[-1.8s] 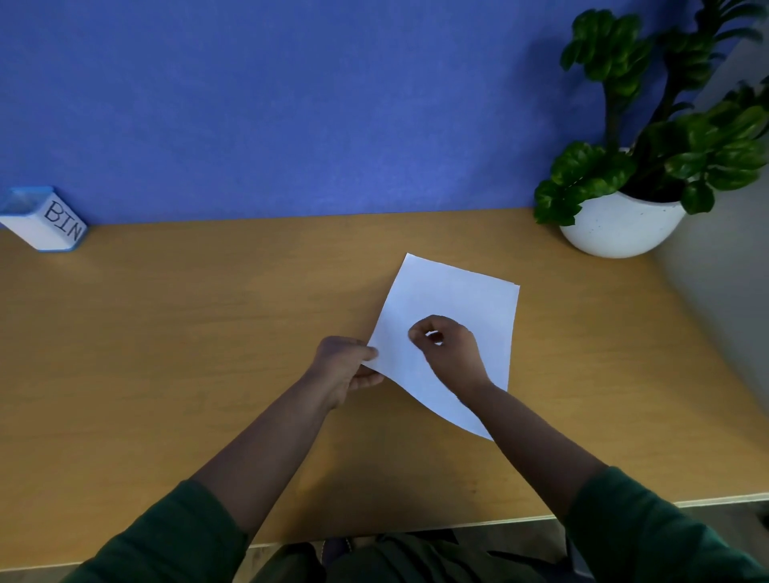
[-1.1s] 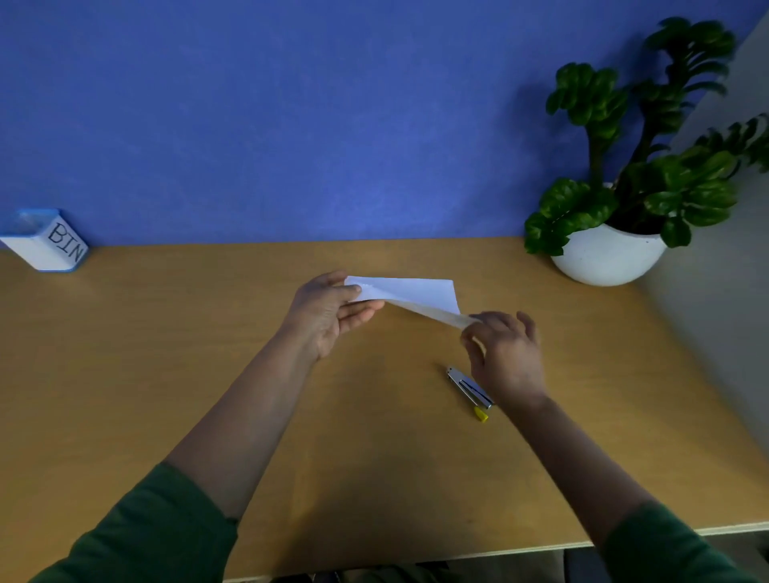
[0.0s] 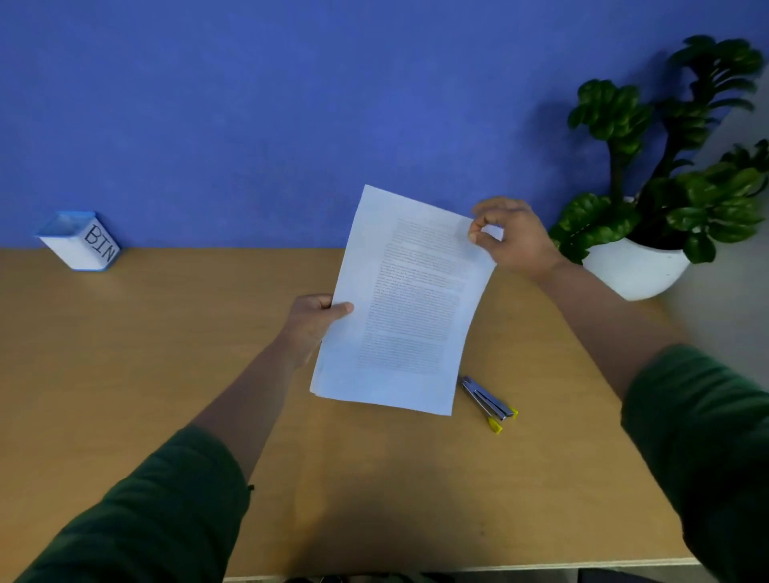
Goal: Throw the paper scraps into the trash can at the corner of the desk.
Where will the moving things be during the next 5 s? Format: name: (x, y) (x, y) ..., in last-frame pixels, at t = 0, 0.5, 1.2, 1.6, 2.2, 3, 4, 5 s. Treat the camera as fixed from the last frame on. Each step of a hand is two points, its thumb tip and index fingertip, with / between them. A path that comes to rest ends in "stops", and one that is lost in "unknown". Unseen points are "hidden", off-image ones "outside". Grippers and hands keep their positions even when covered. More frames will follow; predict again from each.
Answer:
stack of printed white paper: (406, 301) (380, 374) stops
left hand: (352, 307)/(356, 311) (333, 366)/(318, 369) (308, 374)/(303, 367) (312, 368)/(310, 361) (232, 353)/(218, 337) (53, 342)/(38, 320) (27, 316)/(4, 302) (96, 306)/(91, 298)
right hand: (471, 238)/(470, 237) (455, 313)/(453, 314) (427, 312)/(423, 319) (419, 310)/(419, 317) (350, 292)/(348, 299) (100, 251)/(106, 261) (70, 203)/(74, 204) (160, 232)/(165, 239)

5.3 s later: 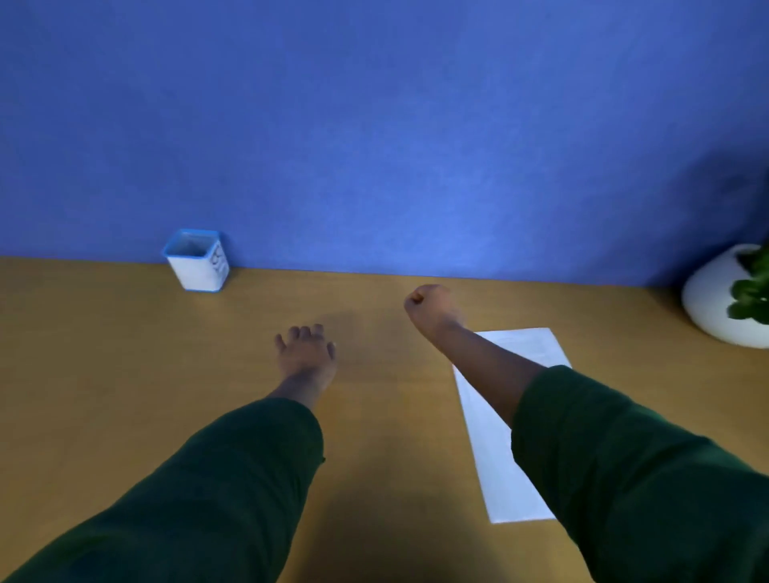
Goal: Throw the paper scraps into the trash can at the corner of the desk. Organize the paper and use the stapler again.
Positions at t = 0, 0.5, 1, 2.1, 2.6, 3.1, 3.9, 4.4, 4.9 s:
stack of printed white paper: (499, 433) (499, 433) (608, 424) (606, 419) (569, 366) (569, 379) (605, 390) (604, 375) (599, 374)
left hand: (330, 341)/(314, 328) (457, 367)/(437, 350) (487, 364)/(453, 357) (476, 362)/(485, 361) unknown
right hand: (413, 302)/(408, 310) (572, 360)/(570, 372) (567, 383)/(579, 365) (558, 378)/(579, 360) (556, 388)/(571, 409) (553, 406)/(558, 408) (597, 379)/(593, 373) (586, 384)/(589, 377) (587, 380)/(590, 372)

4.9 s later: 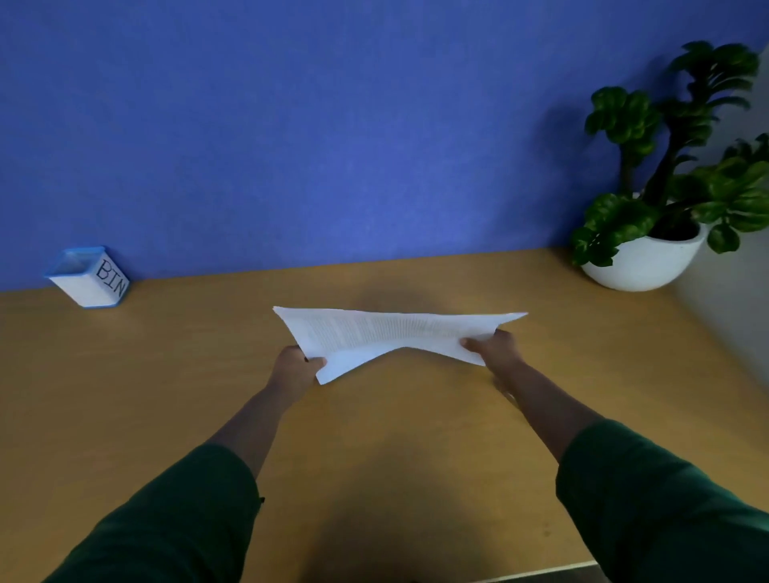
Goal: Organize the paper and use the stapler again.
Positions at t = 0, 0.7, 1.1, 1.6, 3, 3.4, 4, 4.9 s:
stack of printed white paper: (401, 332) (393, 337) (412, 342) (393, 336) (357, 355) (408, 343) (396, 344) (407, 344)
small metal stapler with yellow tips: (527, 401) (527, 401) (527, 401) (527, 401) (527, 401) (527, 401) (527, 401) (489, 391)
left hand: (322, 360)/(320, 359) (342, 390)/(336, 385) (364, 393)/(359, 388) (329, 361)/(318, 365) unknown
right hand: (460, 342)/(467, 334) (470, 341)/(479, 343) (385, 400)/(391, 396) (419, 400)/(419, 392) (436, 377)/(435, 379) (410, 412)/(416, 405) (412, 396)/(421, 395) (477, 382)/(495, 389)

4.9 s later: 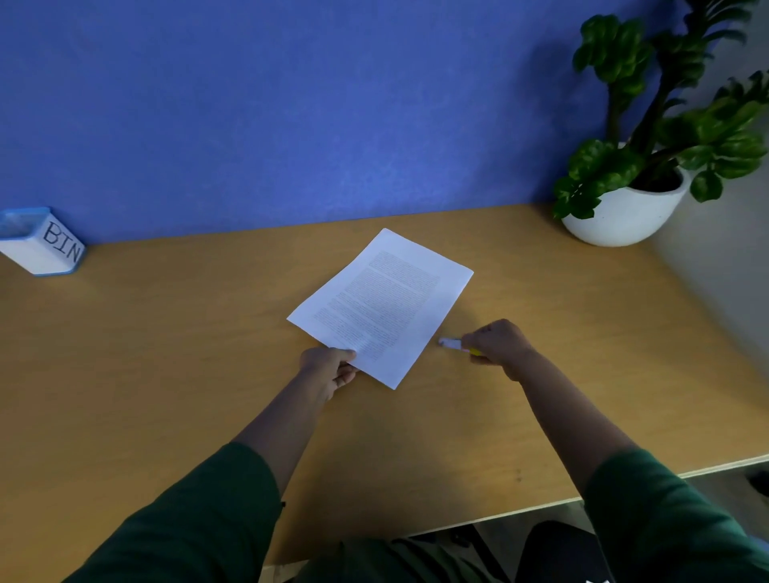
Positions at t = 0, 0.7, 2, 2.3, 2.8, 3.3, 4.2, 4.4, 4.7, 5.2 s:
stack of printed white paper: (384, 304) (373, 288) (364, 285) (364, 286) (368, 289) (365, 291) (365, 290) (365, 288) (369, 289) (391, 286)
small metal stapler with yellow tips: (461, 346) (428, 393) (408, 385) (417, 394) (400, 388) (400, 390) (435, 389) (493, 343) (506, 331) hidden
left hand: (356, 357)/(349, 355) (368, 342)/(360, 343) (361, 334)/(354, 334) (361, 334)/(354, 334) (365, 343)/(366, 346) (364, 344)/(365, 349) (362, 339)/(358, 337) (360, 337)/(354, 335) (363, 339)/(356, 337) (329, 290)/(334, 285)
right hand: (455, 340)/(473, 346) (420, 345)/(408, 374) (394, 380)/(402, 384) (410, 373)/(408, 385) (392, 350)/(374, 368) (389, 348)/(380, 366) (413, 354)/(417, 370) (482, 346)/(502, 343) (498, 332)/(518, 327) (445, 286)/(470, 249)

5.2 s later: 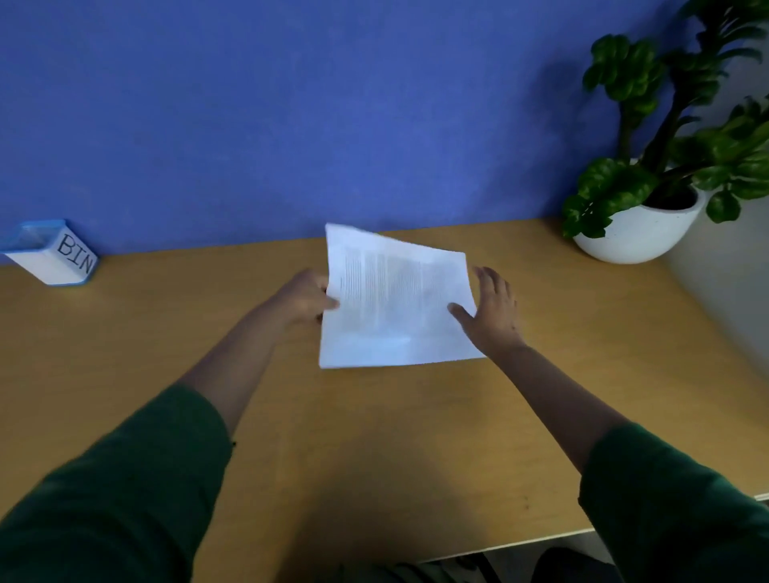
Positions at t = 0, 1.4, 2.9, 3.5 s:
stack of printed white paper: (396, 303) (380, 304) (369, 292) (369, 292)
small metal stapler with yellow tips: hidden (526, 351) (514, 345) (497, 290)
left hand: (334, 306)/(339, 301) (337, 349)/(335, 340) (356, 329)/(348, 307) (347, 334)/(341, 310)
right hand: (452, 304)/(478, 266) (420, 320)/(427, 317) (517, 356)/(528, 359) (498, 304)/(508, 304)

